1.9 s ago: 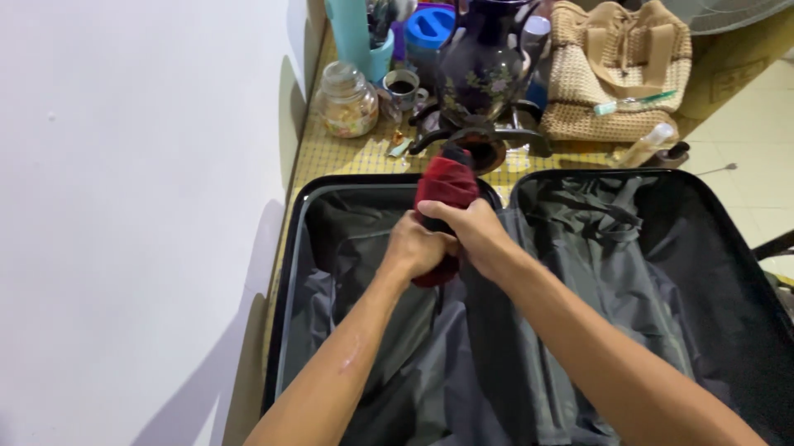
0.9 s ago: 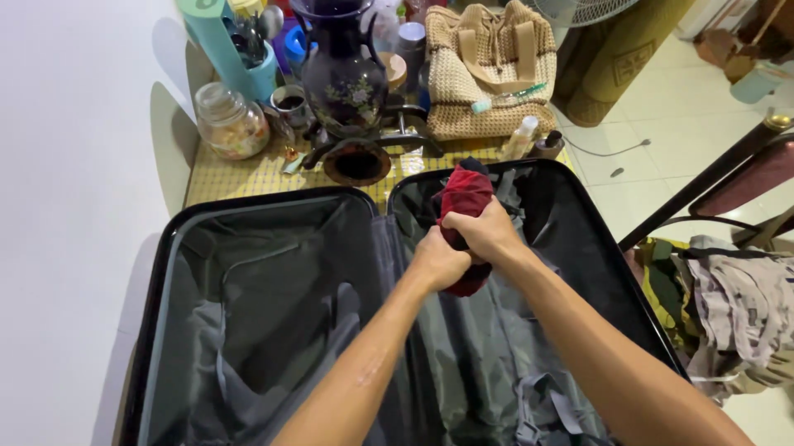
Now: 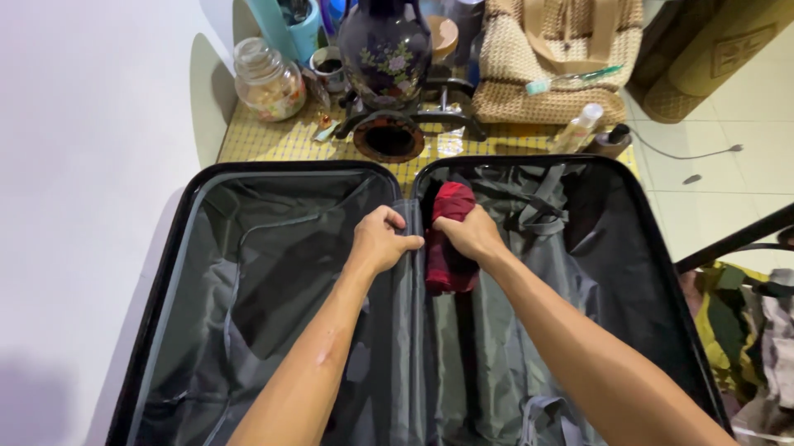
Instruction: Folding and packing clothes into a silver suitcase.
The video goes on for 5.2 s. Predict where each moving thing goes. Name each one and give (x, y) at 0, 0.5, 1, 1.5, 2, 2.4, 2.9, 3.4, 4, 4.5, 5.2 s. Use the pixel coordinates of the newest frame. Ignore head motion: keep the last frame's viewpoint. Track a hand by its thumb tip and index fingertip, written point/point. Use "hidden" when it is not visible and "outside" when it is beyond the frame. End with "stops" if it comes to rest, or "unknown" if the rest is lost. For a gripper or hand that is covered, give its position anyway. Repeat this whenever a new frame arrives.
rolled red and black garment: (450, 238) (435, 232) (434, 235) (434, 238) (437, 237) (434, 237) (471, 247) stops
light grey T-shirt with navy letters: (779, 334) (779, 334) (779, 334) (779, 334) (779, 334) (779, 334) (779, 334) (779, 334) (779, 334) (779, 334) outside
left hand: (418, 240)/(395, 227) (420, 240)/(397, 226) (420, 238)/(397, 225) (421, 241)/(399, 226) (420, 241)/(397, 227) (419, 240)/(398, 226) (465, 250)/(455, 221) (681, 286)/(672, 249) outside outside outside/(782, 275)
right hand: (439, 221)/(452, 217) (426, 206)/(458, 199) (435, 209)/(457, 172) (436, 220)/(455, 189) (442, 219)/(460, 190) (426, 229)/(445, 194) (585, 282)/(613, 231) (793, 348)/outside outside outside outside

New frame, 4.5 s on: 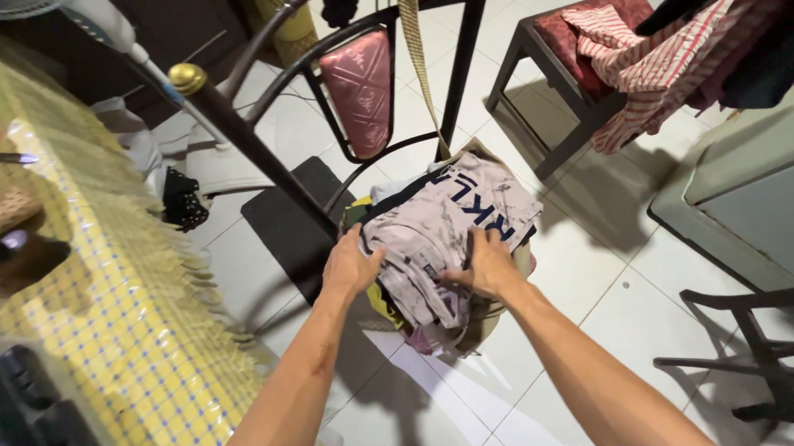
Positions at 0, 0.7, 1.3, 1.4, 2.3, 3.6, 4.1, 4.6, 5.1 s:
light grey T-shirt with navy letters: (447, 233) (446, 235) (448, 237) (449, 232) (225, 327) outside outside outside outside
left hand: (383, 250)/(358, 225) (386, 242)/(360, 227) (395, 219)/(379, 203) (407, 216)/(394, 194) (20, 331)/(43, 296) outside outside outside outside
right hand: (443, 276)/(472, 228) (459, 241)/(463, 242) (506, 203)/(520, 191) (503, 201)/(515, 193) (257, 373)/(284, 349) outside outside outside outside

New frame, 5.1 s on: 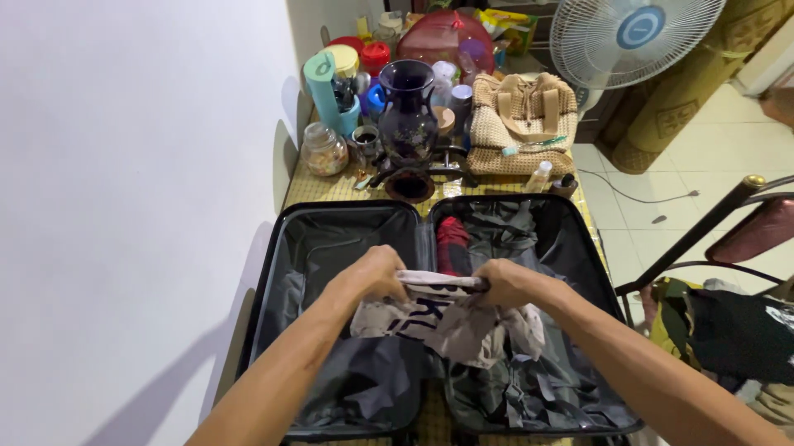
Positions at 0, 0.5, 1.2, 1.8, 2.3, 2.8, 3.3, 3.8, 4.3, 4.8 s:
light grey T-shirt with navy letters: (447, 315) (446, 283) (445, 308) (448, 284) (447, 278) (453, 309) (441, 303) (447, 288) (354, 285) (340, 264)
left hand: (403, 302)/(402, 286) (406, 251)/(411, 240) (432, 265)/(431, 256) (435, 240)/(434, 238) (379, 227)/(390, 225) (383, 281)/(385, 261) (373, 283)/(372, 271) (378, 278)/(380, 254) (280, 295)/(275, 274) (323, 259)/(320, 244)
right hand: (484, 303)/(480, 295) (512, 309)/(510, 285) (450, 315)/(466, 303) (473, 308)/(471, 299) (486, 293)/(491, 293) (502, 288)/(512, 294) (506, 273)/(503, 262) (513, 260)/(512, 250) (394, 240)/(397, 222) (332, 263)/(328, 244)

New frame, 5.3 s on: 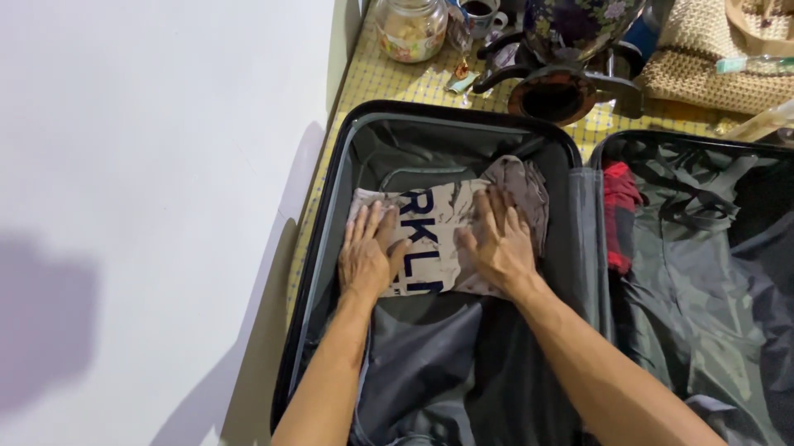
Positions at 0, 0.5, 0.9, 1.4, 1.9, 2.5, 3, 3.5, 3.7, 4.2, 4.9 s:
light grey T-shirt with navy letters: (447, 235) (458, 229) (447, 235) (455, 235) (454, 236) (455, 239) (477, 219) (713, 241) (791, 254) outside (774, 283)
left hand: (407, 242)/(391, 206) (438, 225)/(425, 190) (393, 231)/(369, 191) (432, 254)/(415, 213) (443, 257)/(435, 222) (388, 244)/(360, 221) (478, 146)/(469, 132) (762, 105)/(723, 101) outside (779, 177)/(729, 190) (689, 210)/(658, 206)
right hand: (460, 231)/(482, 188) (442, 230)/(440, 190) (463, 224)/(493, 181) (446, 255)/(470, 209) (447, 261)/(452, 221) (444, 311)/(448, 241) (463, 194)/(466, 182) (716, 240)/(706, 197) outside outside outside

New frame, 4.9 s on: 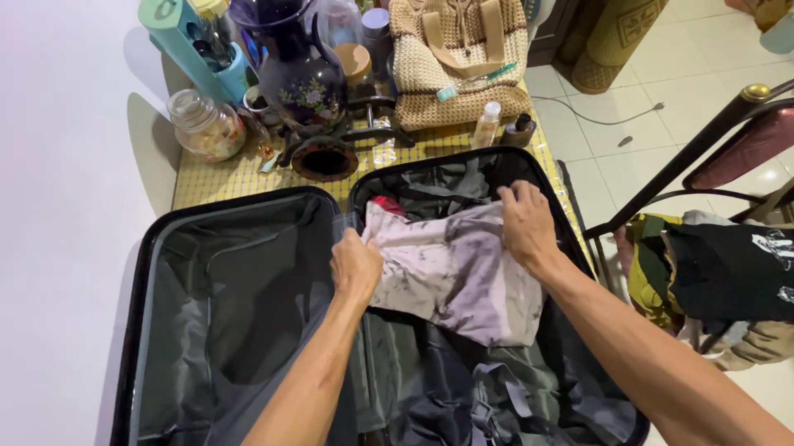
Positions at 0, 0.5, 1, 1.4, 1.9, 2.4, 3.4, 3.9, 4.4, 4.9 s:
light grey T-shirt with navy letters: (457, 270) (444, 263) (447, 262) (445, 262) (438, 263) (440, 262) (437, 265) (432, 267) (452, 260) (495, 169)
left hand: (377, 238)/(363, 241) (440, 257)/(425, 223) (421, 248)/(416, 216) (393, 235)/(380, 201) (421, 257)/(408, 225) (440, 257)/(433, 229) (391, 250)/(377, 211) (347, 235)/(345, 217) (390, 251)/(388, 223) (456, 140)/(452, 114)
right hand: (509, 212)/(501, 198) (468, 258)/(481, 222) (439, 261)/(443, 225) (488, 241)/(514, 207) (460, 262)/(469, 225) (444, 269)/(448, 234) (482, 256)/(503, 221) (356, 311)/(355, 254) (433, 224)/(425, 233) (546, 106)/(526, 115)

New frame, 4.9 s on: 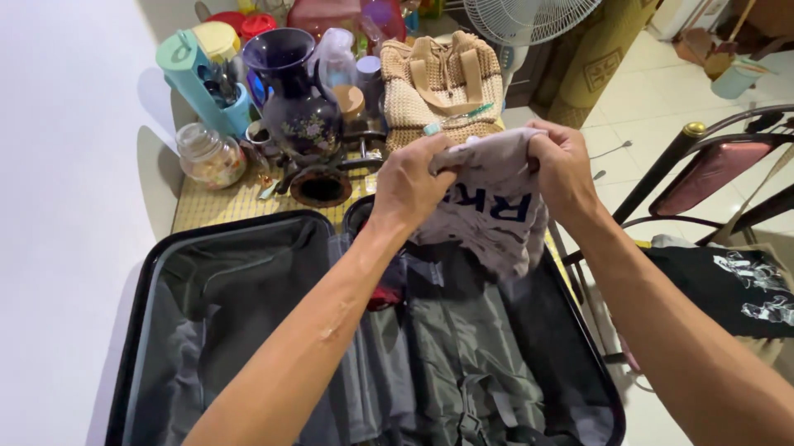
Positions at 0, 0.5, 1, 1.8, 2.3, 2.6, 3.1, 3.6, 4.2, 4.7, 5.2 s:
light grey T-shirt with navy letters: (486, 196) (466, 288) (454, 262) (407, 263) (447, 228) (442, 269) (443, 276) (433, 278) (439, 281) (456, 274) (471, 273)
left hand: (452, 171)/(447, 149) (464, 303)/(452, 286) (447, 246)/(448, 238) (414, 228)/(412, 223) (396, 267)/(394, 240) (390, 282)/(404, 284) (387, 285)/(365, 260) (367, 281)/(347, 250) (398, 282)/(388, 287) (415, 245)/(406, 240) (457, 258)/(429, 259)
right hand: (527, 143)/(510, 151) (475, 252)/(460, 270) (504, 197)/(502, 198) (426, 294)/(426, 281) (493, 219)/(482, 205) (496, 290)/(477, 255) (400, 286)/(395, 268) (426, 307)/(432, 273) (426, 283)/(415, 265) (449, 249)/(433, 242) (489, 263)/(512, 237)

